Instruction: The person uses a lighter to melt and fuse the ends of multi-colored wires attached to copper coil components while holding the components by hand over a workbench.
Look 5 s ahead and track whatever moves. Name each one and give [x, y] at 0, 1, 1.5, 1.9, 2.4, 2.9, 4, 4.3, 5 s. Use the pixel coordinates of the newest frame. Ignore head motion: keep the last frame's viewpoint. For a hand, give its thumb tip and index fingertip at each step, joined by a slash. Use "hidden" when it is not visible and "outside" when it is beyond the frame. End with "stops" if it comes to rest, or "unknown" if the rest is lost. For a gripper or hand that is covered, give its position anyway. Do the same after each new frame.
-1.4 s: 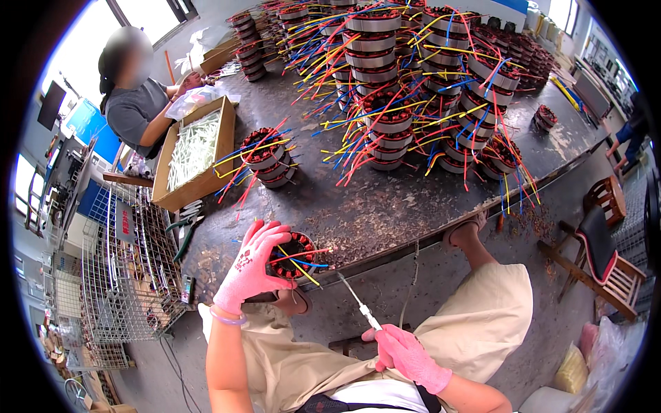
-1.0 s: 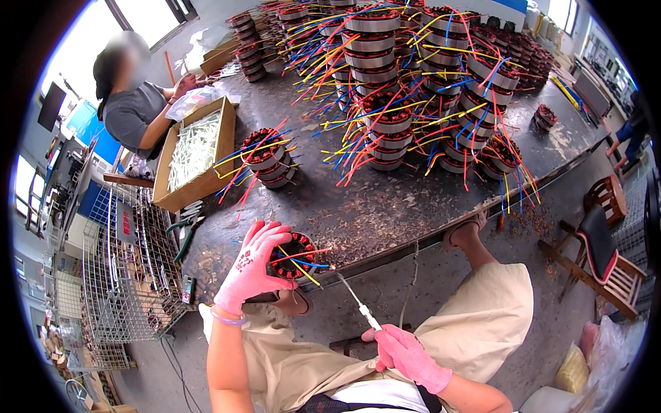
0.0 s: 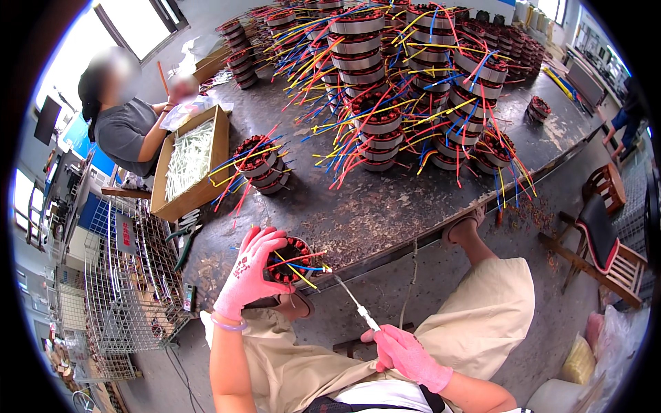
copper coil stator with colored wires: [288, 261] [288, 261] [288, 261] [288, 262] [282, 284] [282, 275] [282, 273] [279, 272] [283, 263]
slim gas torch lighter: [370, 321] [371, 320] [370, 321] [384, 314] [425, 296] [426, 298] stops
left hand: [289, 292]/[286, 242] [289, 291]/[285, 243] [290, 290]/[286, 242] [293, 290]/[282, 244] [279, 334]/[283, 253] [283, 315]/[283, 248] [284, 306]/[281, 248] [286, 301]/[278, 251] [296, 293]/[271, 247]
right hand: [378, 334]/[363, 341] [379, 333]/[363, 340] [377, 334]/[363, 339] [395, 327]/[378, 333] [436, 305]/[415, 316] [436, 306]/[415, 316] [431, 313]/[413, 320] stops

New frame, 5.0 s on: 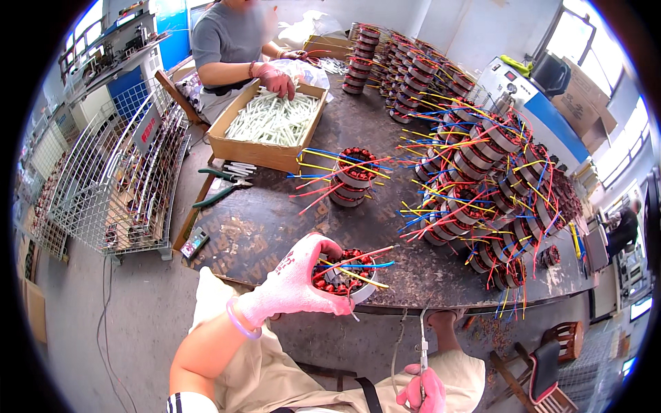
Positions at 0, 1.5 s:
copper coil stator with colored wires: [345, 277] [355, 155]
left hand: [347, 310]/[337, 256] [362, 172]/[345, 137]
right hand: [428, 369]/[406, 369] [445, 368]/[417, 366]

